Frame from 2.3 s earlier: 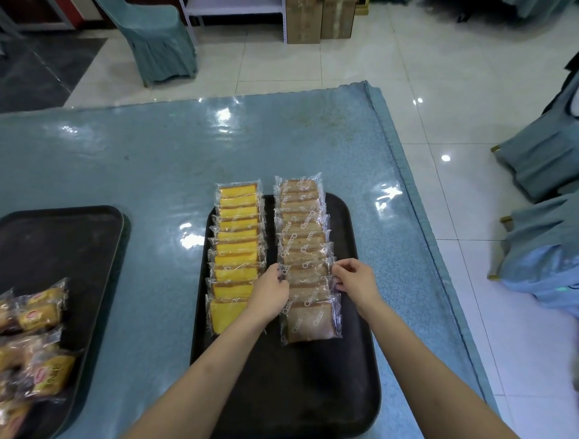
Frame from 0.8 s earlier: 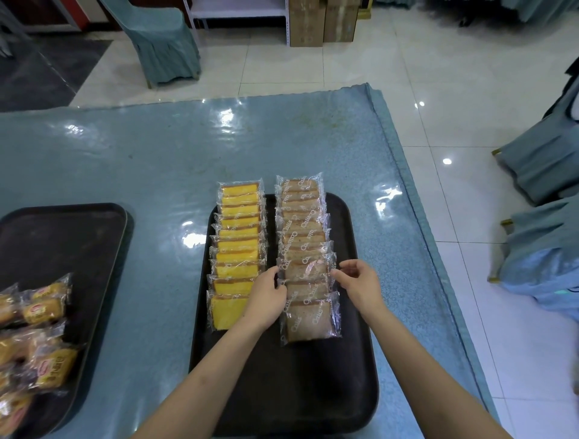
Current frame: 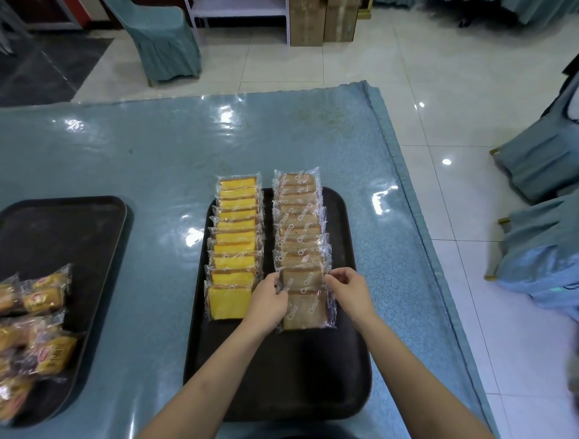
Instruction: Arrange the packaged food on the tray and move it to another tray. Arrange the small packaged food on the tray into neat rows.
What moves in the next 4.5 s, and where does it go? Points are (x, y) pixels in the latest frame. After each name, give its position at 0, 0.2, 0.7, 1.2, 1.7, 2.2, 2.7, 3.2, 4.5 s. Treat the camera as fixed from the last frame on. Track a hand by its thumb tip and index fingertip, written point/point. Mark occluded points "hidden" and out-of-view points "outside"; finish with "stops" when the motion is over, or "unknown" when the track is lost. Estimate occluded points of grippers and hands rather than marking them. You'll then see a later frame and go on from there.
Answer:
brown cake slice in clear wrapper: (306, 310) (306, 310) (306, 310) (306, 310) (305, 309) (304, 306) (304, 300) (304, 300) (313, 299)
left hand: (287, 287)/(282, 270) (279, 288)/(277, 271) (283, 289)/(285, 271) (282, 294)/(274, 273) (279, 314)/(274, 291) (281, 319)/(280, 295) (284, 315)/(281, 288) (288, 317)/(282, 292) (151, 351)/(156, 337)
right hand: (325, 277)/(328, 276) (324, 274)/(328, 273) (321, 275)/(328, 275) (322, 277)/(330, 277) (325, 303)/(335, 294) (322, 310)/(331, 303) (322, 305)/(331, 298) (322, 305)/(331, 297) (220, 336)/(215, 330)

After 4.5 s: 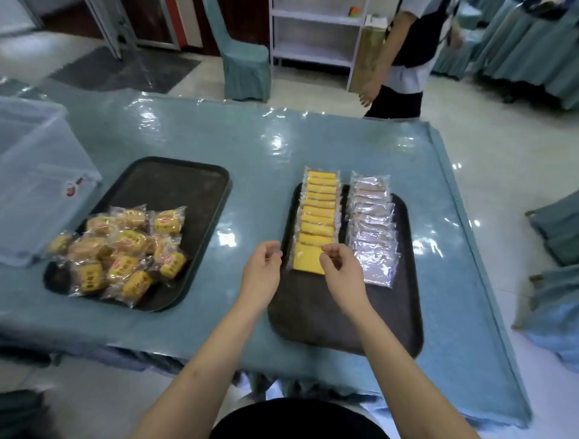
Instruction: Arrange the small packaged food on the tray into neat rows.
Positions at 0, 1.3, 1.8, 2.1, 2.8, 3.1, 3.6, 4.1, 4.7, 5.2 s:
small yellow wrapped bun: (132, 218) (132, 218) (132, 218) (132, 218) (126, 218) (138, 207) (145, 194) (141, 183) (143, 177) (150, 171)
small yellow wrapped bun: (101, 224) (101, 224) (101, 224) (101, 224) (111, 229) (115, 218) stops
left hand: (275, 254)/(280, 244) (19, 258)/(23, 246) (47, 222)/(51, 211) (69, 207)/(75, 199) (100, 224)/(106, 217) (106, 214)/(109, 204) (108, 203)/(112, 198) (117, 177)/(121, 179) (121, 174)/(120, 174) (110, 181)/(111, 174)
right hand: (323, 256)/(322, 249) (71, 224)/(65, 220) (88, 206)/(90, 203) (105, 210)/(107, 206) (109, 220)/(130, 210) (121, 203)/(134, 198) (137, 185)/(141, 185) (142, 180)/(141, 179) (138, 172)/(143, 174) (145, 164)/(154, 169)

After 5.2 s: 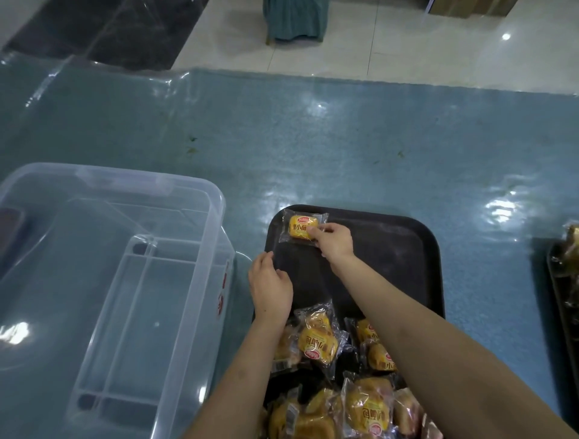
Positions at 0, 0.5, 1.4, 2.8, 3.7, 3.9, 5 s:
small yellow wrapped bun: (318, 343) (318, 343) (318, 343) (356, 279) (343, 231) stops
left hand: (276, 269)/(268, 251) (286, 278)/(278, 256) (290, 281)/(285, 264) (303, 290)/(297, 265) (304, 283)/(302, 264) (302, 286)/(300, 268) (304, 281)/(302, 266)
right hand: (307, 226)/(314, 227) (309, 223)/(318, 228) (344, 288)/(344, 278) (357, 284)/(368, 270) (351, 226)/(361, 224) (353, 226)/(363, 224) (359, 241)/(371, 228)

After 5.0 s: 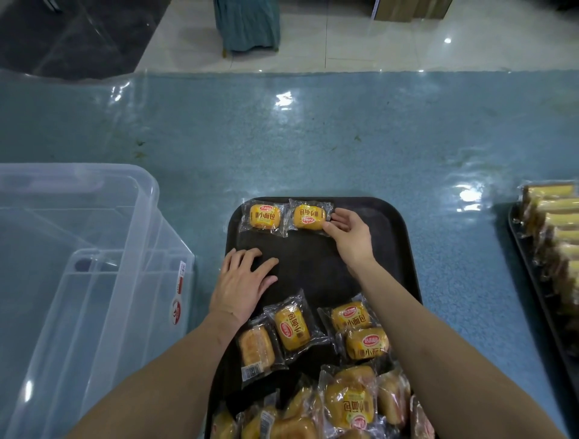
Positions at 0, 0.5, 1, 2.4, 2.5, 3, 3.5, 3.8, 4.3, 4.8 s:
small yellow wrapped bun: (350, 316) (350, 316) (346, 316) (351, 218) stops
small yellow wrapped bun: (367, 342) (367, 342) (367, 342) (367, 342) (367, 342) (367, 342) (367, 342) (365, 344) (364, 349) (356, 326)
left hand: (272, 275)/(270, 260) (272, 276)/(272, 257) (271, 277)/(270, 260) (271, 276)/(271, 260) (271, 276)/(271, 260) (271, 275)/(270, 257) (273, 278)/(271, 258) (280, 291)/(276, 268) (280, 293)/(283, 290) (298, 313)/(288, 308)
right hand: (325, 225)/(337, 212) (349, 255)/(348, 241) (348, 313)/(348, 291) (355, 209)/(378, 202) (353, 208)/(377, 201) (362, 218)/(376, 216) (363, 288)/(367, 274) (362, 324)/(372, 302) (360, 330)/(371, 317) (357, 312)/(371, 293)

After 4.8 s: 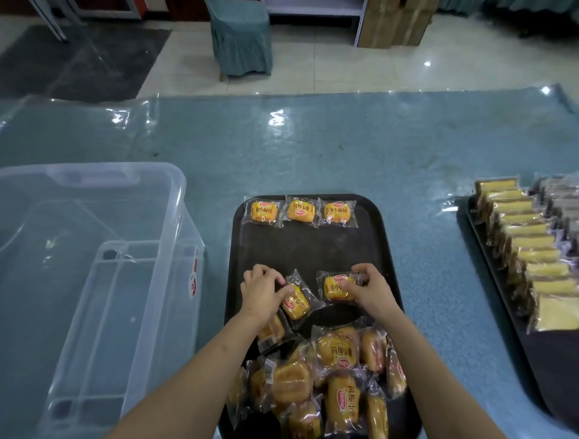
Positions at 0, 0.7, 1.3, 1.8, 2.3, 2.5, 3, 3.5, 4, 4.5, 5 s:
small yellow wrapped bun: (339, 287) (322, 254) (305, 242) (306, 242) (301, 237) stops
small yellow wrapped bun: (295, 301) (272, 267) (261, 255) (259, 250) (259, 242) stops
small yellow wrapped bun: (336, 350) (336, 350) (336, 350) (336, 350) (336, 350) (336, 350) (336, 350) (336, 350) (334, 350) (334, 329) (346, 279)
small yellow wrapped bun: (271, 329) (271, 329) (271, 329) (271, 329) (271, 329) (271, 329) (271, 329) (269, 324) (272, 325) (275, 324) (288, 300)
left hand: (293, 285)/(285, 282) (277, 262)/(256, 253) (270, 271)/(268, 253) (277, 273)/(264, 245) (277, 265)/(267, 239) (277, 266)/(267, 239) (274, 264)/(266, 238) (263, 306)/(260, 288) (265, 320)/(259, 294) (270, 316)/(264, 298) (281, 294)/(272, 283)
right hand: (341, 282)/(353, 267) (329, 252)/(342, 246) (314, 251)/(315, 232) (297, 268)/(302, 239) (289, 264)/(297, 235) (289, 263)/(296, 234) (295, 258)/(297, 230) (324, 298)/(317, 290) (337, 351)/(326, 329) (335, 330)/(334, 316) (347, 276)/(354, 270)

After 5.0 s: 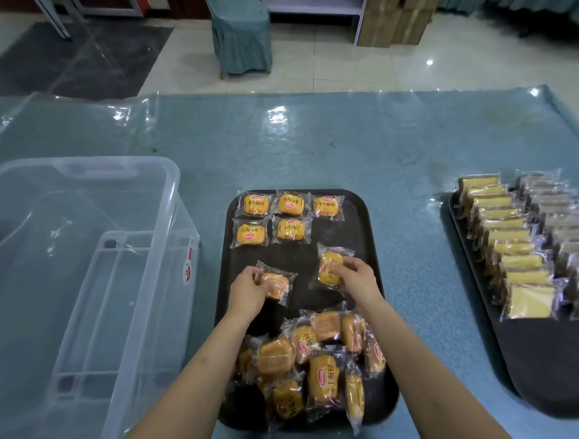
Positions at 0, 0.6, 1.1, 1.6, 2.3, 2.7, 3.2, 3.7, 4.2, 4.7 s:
small yellow wrapped bun: (331, 268) (335, 228) (330, 231) stops
small yellow wrapped bun: (275, 285) (279, 281) (277, 282) (278, 283) (272, 262) (261, 262) (247, 260) stops
left hand: (269, 281)/(261, 271) (272, 278)/(266, 271) (271, 279)/(262, 272) (273, 280)/(264, 273) (265, 270)/(263, 256) (258, 274)/(250, 257) (231, 267)/(233, 251) (239, 272)/(242, 252) (267, 278)/(268, 268) (304, 317)/(300, 318)
right hand: (332, 265)/(339, 260) (337, 230)/(338, 234) (332, 231)/(342, 239) (335, 238)/(341, 249) (295, 248)/(289, 259) (276, 259)/(276, 256) (260, 265)/(264, 256) (262, 263)/(264, 256) (297, 264)/(298, 257) (328, 309)/(325, 298)

